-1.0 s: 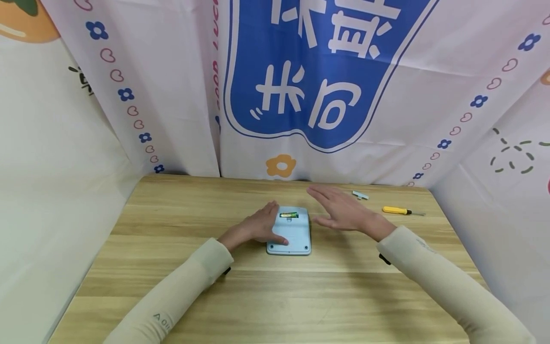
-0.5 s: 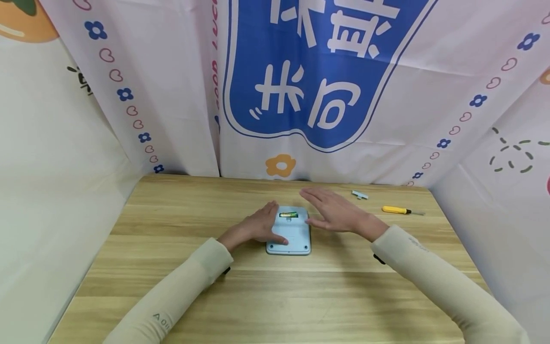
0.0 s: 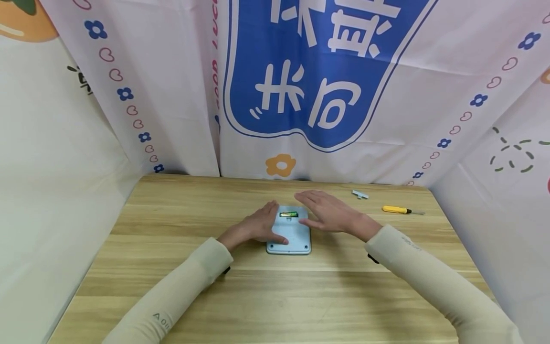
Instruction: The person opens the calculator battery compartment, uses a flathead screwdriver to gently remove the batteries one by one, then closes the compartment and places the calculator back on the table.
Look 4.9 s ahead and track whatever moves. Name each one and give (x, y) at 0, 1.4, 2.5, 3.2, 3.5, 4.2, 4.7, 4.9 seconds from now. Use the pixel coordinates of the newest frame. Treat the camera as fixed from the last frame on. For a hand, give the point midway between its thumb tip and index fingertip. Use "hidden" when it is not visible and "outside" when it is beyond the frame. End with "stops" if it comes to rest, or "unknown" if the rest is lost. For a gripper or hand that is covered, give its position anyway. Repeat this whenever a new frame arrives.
right hand: (289, 208) (279, 214) (278, 215) (280, 216) (280, 217) (281, 213) (280, 206) (280, 203)

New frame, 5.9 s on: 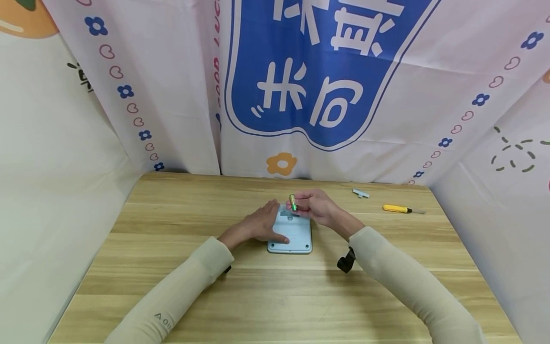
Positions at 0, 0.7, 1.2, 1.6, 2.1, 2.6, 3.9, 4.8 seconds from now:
green and gold battery: (293, 203) (304, 201) (319, 199) (332, 198) (345, 199) (358, 196) (380, 186) (386, 184)
right hand: (285, 199) (296, 197) (311, 195) (323, 194) (336, 194) (349, 191) (371, 182) (376, 185)

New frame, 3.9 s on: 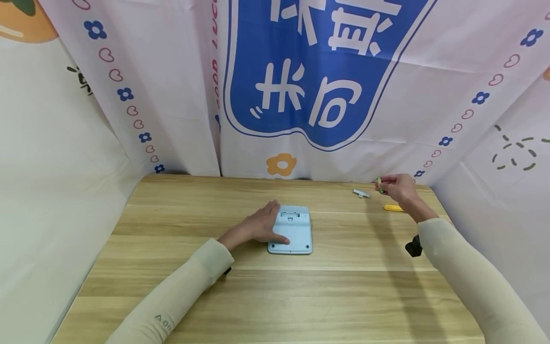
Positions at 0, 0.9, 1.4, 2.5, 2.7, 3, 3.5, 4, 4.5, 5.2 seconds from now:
green and gold battery: (380, 185) (386, 183) (386, 189) (382, 197) (382, 197) (383, 197) (382, 197) hidden hidden hidden
right hand: (371, 181) (376, 184) (377, 189) (375, 196) (374, 196) (374, 195) (374, 195) (370, 191) (358, 192) (351, 193)

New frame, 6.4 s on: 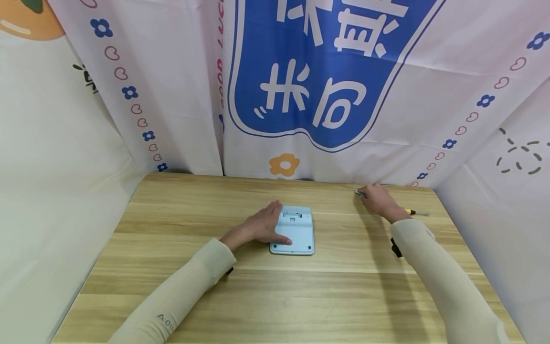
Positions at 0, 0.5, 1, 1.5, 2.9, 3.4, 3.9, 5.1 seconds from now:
light blue battery cover: (361, 194) (361, 193) (363, 192) (361, 190) (359, 191) (357, 192) (355, 192) (343, 194)
right hand: (353, 198) (355, 198) (354, 194) (353, 189) (352, 187) (351, 188) (348, 188) (337, 190)

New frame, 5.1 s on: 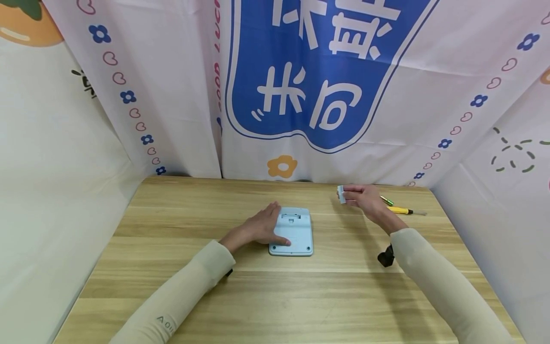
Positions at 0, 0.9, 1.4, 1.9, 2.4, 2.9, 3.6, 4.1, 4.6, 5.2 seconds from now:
light blue battery cover: (341, 195) (332, 198) (329, 199) (325, 201) (318, 203) (314, 205) (307, 206) (304, 209) (299, 213) (291, 216)
right hand: (334, 191) (326, 194) (323, 195) (318, 198) (311, 201) (306, 204) (299, 207) (295, 209) (289, 214) (286, 219)

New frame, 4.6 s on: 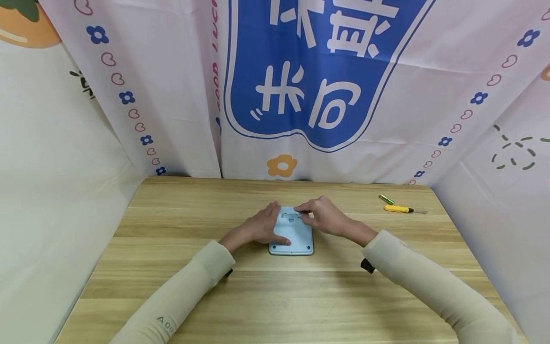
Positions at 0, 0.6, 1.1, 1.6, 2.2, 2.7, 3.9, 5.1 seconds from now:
light blue battery cover: (298, 212) (291, 215) stops

